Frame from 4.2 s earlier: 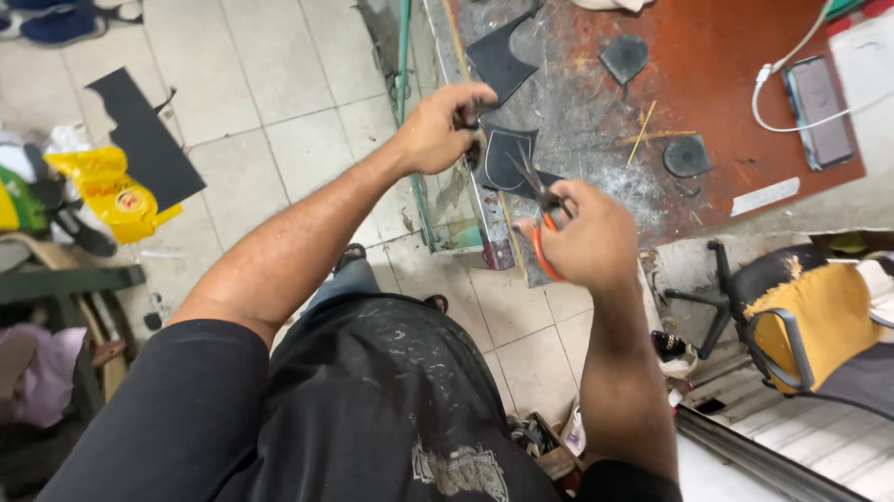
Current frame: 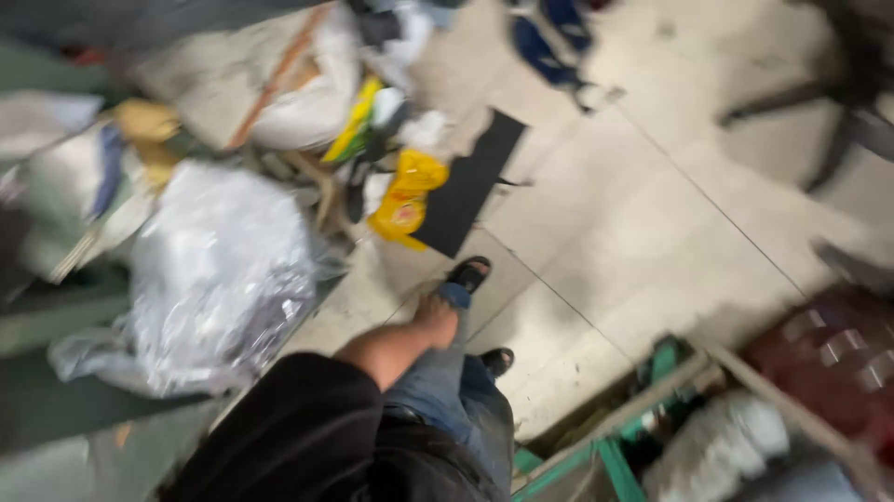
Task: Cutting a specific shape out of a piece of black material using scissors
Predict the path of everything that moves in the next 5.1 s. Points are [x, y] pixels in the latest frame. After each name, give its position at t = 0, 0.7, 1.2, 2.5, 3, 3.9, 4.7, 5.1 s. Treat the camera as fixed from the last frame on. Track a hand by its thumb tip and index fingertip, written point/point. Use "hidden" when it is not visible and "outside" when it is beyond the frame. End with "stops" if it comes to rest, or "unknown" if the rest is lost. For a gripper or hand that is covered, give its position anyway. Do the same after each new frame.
left hand: [446, 329]/[449, 317] [437, 342]/[432, 314] outside outside outside outside outside outside
right hand: [546, 501]/[567, 494] outside outside outside outside outside outside outside

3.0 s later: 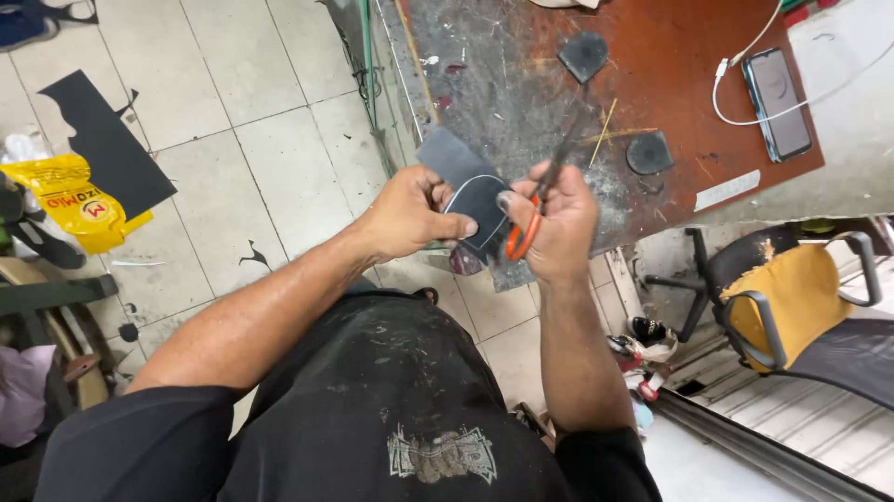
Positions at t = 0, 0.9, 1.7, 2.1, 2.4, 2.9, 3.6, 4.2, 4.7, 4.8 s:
orange-handled scissors: [539, 195] [384, 267] [391, 241] [395, 233] [398, 233] [401, 234] [396, 239] [402, 236] [394, 243] [399, 243]
black sheet with white heel outline: [468, 192] [332, 154] [305, 146] [314, 149] [314, 150] [322, 157] [320, 169] [330, 175] [323, 185] [326, 189]
left hand: [474, 226]/[459, 201] [353, 178]/[349, 156] [345, 163]/[334, 150] [352, 166]/[344, 156] [350, 171]/[343, 163] [354, 179]/[346, 169] [350, 189]/[342, 176] [357, 204]/[352, 193] [342, 182]/[342, 174] [344, 188]/[343, 178]
right hand: [506, 193]/[538, 172] [356, 266]/[365, 244] [355, 240]/[371, 240] [357, 221]/[361, 223] [360, 229]/[373, 232] [362, 226]/[368, 218] [357, 223]/[369, 227] [362, 219]/[364, 221] [363, 233]/[364, 233] [366, 227]/[366, 229]

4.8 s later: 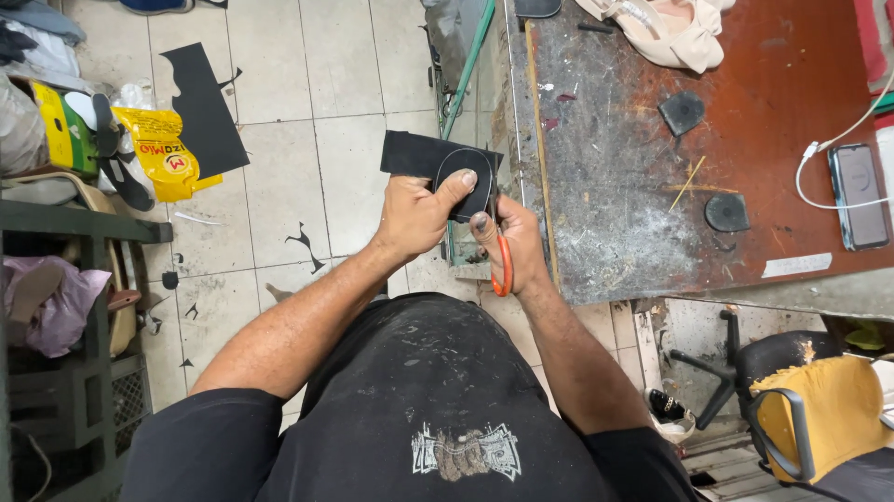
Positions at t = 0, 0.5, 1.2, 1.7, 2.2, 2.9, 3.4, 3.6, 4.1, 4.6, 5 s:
orange-handled scissors: [497, 230] [499, 232] [501, 232] [501, 232] [500, 234] [507, 256] [502, 244] [505, 244] [507, 242] [508, 240] [501, 249]
black sheet with white heel outline: [451, 166] [448, 171] [445, 174] [443, 173] [442, 175] [461, 209] [448, 179] [452, 176] [453, 175] [463, 195] [449, 180]
left hand: [469, 168]/[467, 161] [463, 181]/[462, 178] [468, 183]/[468, 180] [463, 190]/[461, 190] [468, 191]/[465, 189] [468, 226]/[474, 209] [471, 202]/[473, 191] [479, 198]/[478, 191] [471, 194]/[472, 183] [474, 217]/[481, 200] [475, 207]/[476, 194]
right hand: [475, 208]/[469, 212] [470, 214]/[469, 217] [470, 220]/[474, 223] [467, 223]/[478, 232] [467, 230]/[476, 237] [466, 236]/[475, 240] [475, 242]/[470, 242] [476, 238]/[471, 236] [473, 235]/[480, 242] [476, 234]/[489, 246] [472, 245]/[471, 241]

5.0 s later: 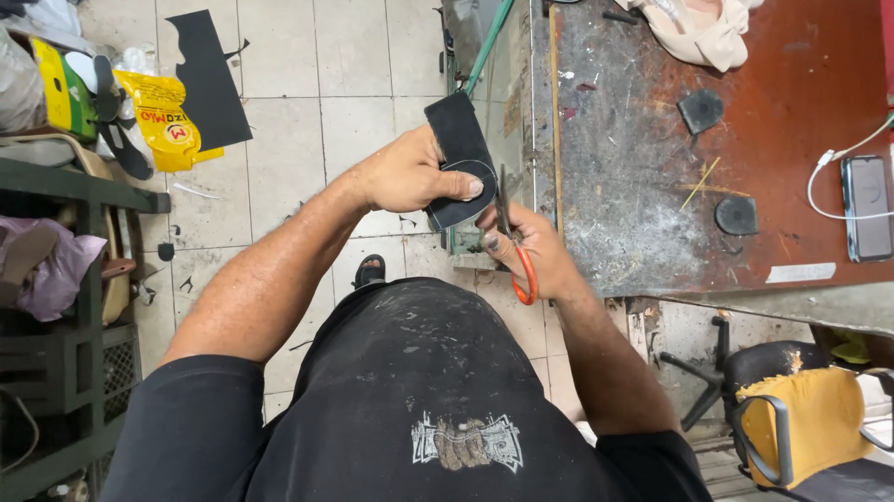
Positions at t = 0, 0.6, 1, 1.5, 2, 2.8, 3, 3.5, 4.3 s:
orange-handled scissors: [511, 237] [514, 239] [514, 241] [539, 222] [515, 243] [514, 244] [512, 245] [518, 243] [518, 249]
black sheet with white heel outline: [464, 163] [469, 171] [470, 171] [487, 199] [475, 173] [475, 174] [474, 174] [477, 177] [478, 184]
left hand: [488, 193]/[490, 179] [483, 194]/[486, 181] [483, 199]/[489, 185] [491, 234]/[506, 218] [489, 202]/[494, 190] [485, 203]/[490, 190] [487, 203]/[492, 190] [483, 208]/[487, 197] [482, 211]/[486, 203]
right hand: [483, 231]/[481, 227] [481, 230]/[484, 237] [481, 239]/[490, 246] [502, 215]/[495, 215] [484, 238]/[488, 241] [481, 239]/[493, 250] stops

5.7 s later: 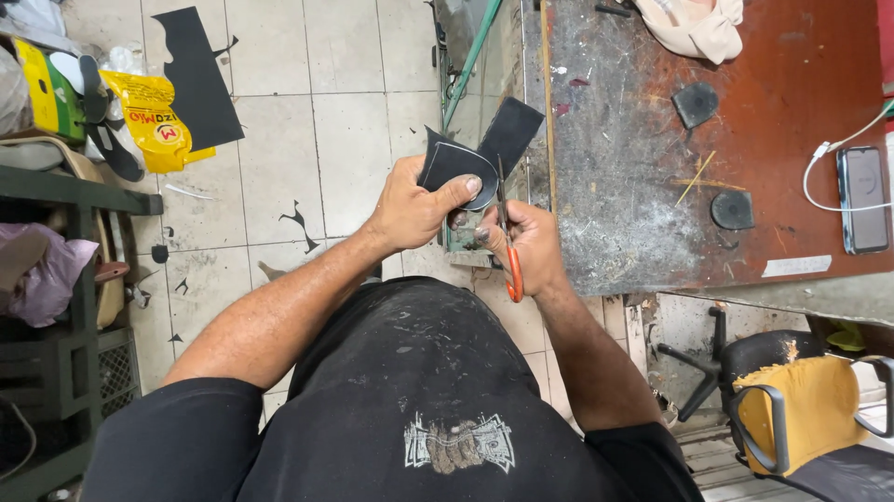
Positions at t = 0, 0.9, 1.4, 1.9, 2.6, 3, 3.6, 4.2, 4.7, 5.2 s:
orange-handled scissors: [507, 233] [506, 231] [506, 237] [507, 234] [482, 188] [491, 190] [495, 202] [492, 211] [473, 209] [486, 205]
black sheet with white heel outline: [464, 169] [457, 176] [454, 179] [454, 176] [434, 121] [439, 134] [440, 142] [441, 158] [434, 145] [442, 147]
left hand: [483, 171]/[473, 185] [476, 187]/[464, 195] [471, 197]/[458, 204] [467, 191]/[456, 195] [442, 119]/[431, 111] [456, 138]/[443, 125] [456, 146]/[446, 127] [452, 165]/[441, 137] [437, 125]/[433, 113] [456, 132]/[448, 116]
right hand: [474, 218]/[482, 222] [474, 223]/[483, 231] [473, 234]/[482, 237] [468, 230]/[480, 236] [449, 168]/[454, 177] [456, 180]/[466, 193] [455, 197]/[471, 201] [454, 207]/[468, 211] [441, 207]/[445, 202] [448, 201]/[456, 201]

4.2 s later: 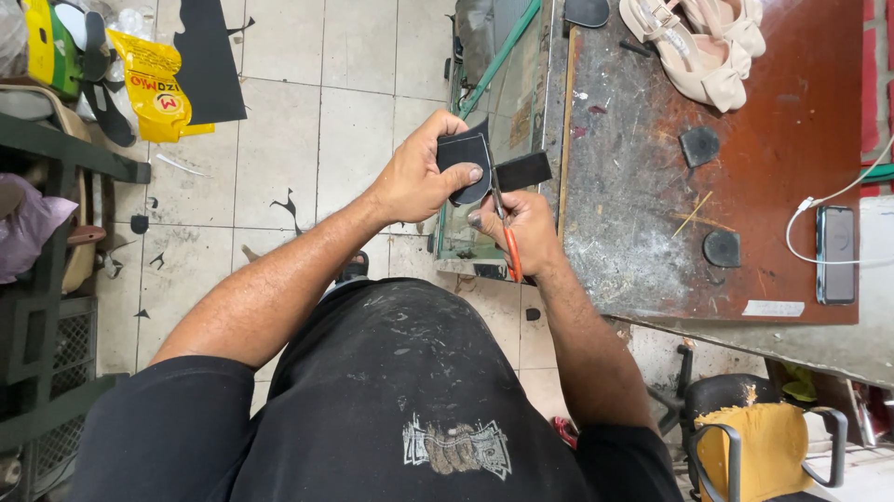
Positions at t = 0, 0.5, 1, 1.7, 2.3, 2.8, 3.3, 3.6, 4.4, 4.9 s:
orange-handled scissors: [504, 220] [487, 215] [501, 212] [505, 212] [501, 212] [500, 213] [499, 211] [501, 212] [479, 209] [483, 204]
black sheet with white heel outline: [465, 162] [461, 148] [471, 151] [477, 158] [474, 164] [474, 170] [474, 170] [477, 176] [456, 114] [455, 121]
left hand: [475, 170]/[468, 142] [467, 130]/[464, 118] [487, 138]/[480, 122] [491, 145]/[485, 128] [493, 154]/[487, 135] [493, 159]/[488, 142] [492, 161]/[487, 146] [495, 168]/[490, 151] [460, 126]/[450, 77] [467, 134]/[449, 90]
right hand: [469, 211]/[480, 217] [457, 209]/[461, 205] [466, 204]/[473, 205] [469, 202]/[477, 197] [467, 198]/[473, 186] [467, 198]/[475, 187] [467, 200]/[476, 192] [464, 192]/[475, 193] [449, 200]/[454, 208] [449, 196]/[457, 193]

